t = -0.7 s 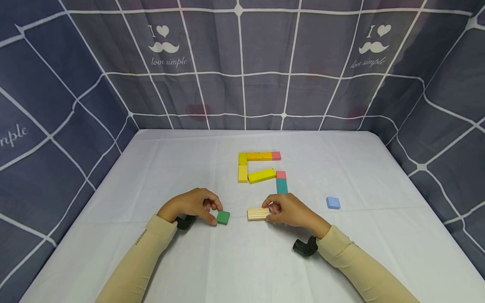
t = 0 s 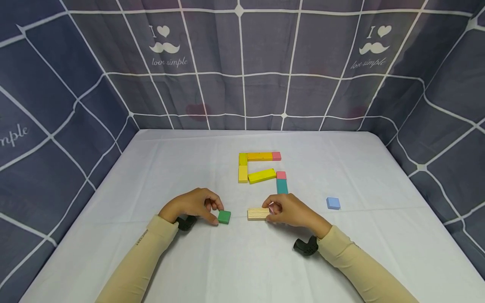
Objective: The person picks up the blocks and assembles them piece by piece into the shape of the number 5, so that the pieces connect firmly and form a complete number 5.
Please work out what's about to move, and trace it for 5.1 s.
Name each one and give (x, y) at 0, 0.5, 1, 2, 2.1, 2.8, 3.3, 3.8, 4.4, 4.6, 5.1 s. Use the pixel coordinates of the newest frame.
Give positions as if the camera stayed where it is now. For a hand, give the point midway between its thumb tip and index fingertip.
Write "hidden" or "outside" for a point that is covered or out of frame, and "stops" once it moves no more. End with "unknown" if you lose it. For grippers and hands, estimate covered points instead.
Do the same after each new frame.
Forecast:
green square block: (224, 217) (227, 215) (232, 214) (240, 215) stops
left hand: (216, 221) (220, 219) (225, 218) (233, 219) stops
right hand: (265, 216) (268, 208) (279, 200) (299, 191) (301, 190) (317, 188) (326, 190) (331, 196) (334, 205) stops

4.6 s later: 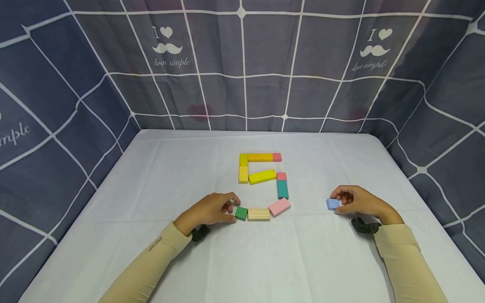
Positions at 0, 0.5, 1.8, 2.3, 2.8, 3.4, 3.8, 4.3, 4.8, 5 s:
light blue square block: (333, 204) (333, 204) (319, 200) (309, 197) (300, 197) (289, 196) (282, 197) (271, 199) (265, 199) (262, 198)
right hand: (334, 207) (336, 208) (322, 202) (312, 201) (302, 200) (291, 199) (283, 200) (274, 202) (267, 201) (263, 201)

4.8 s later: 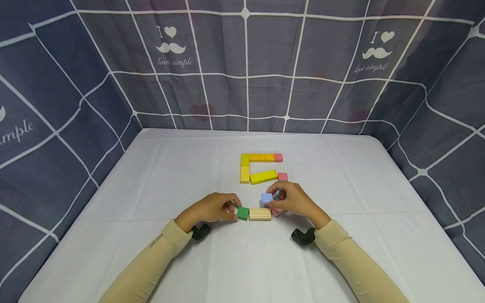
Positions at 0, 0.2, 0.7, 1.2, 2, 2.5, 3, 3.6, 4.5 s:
light blue square block: (267, 199) (263, 198) (258, 199) stops
left hand: (236, 216) (236, 217) (236, 216) (236, 216) (236, 217) (236, 217) (236, 216) (236, 216) (238, 202)
right hand: (269, 201) (265, 201) (259, 201) (256, 202) (261, 196) (273, 191) (285, 195) (288, 202) (288, 205)

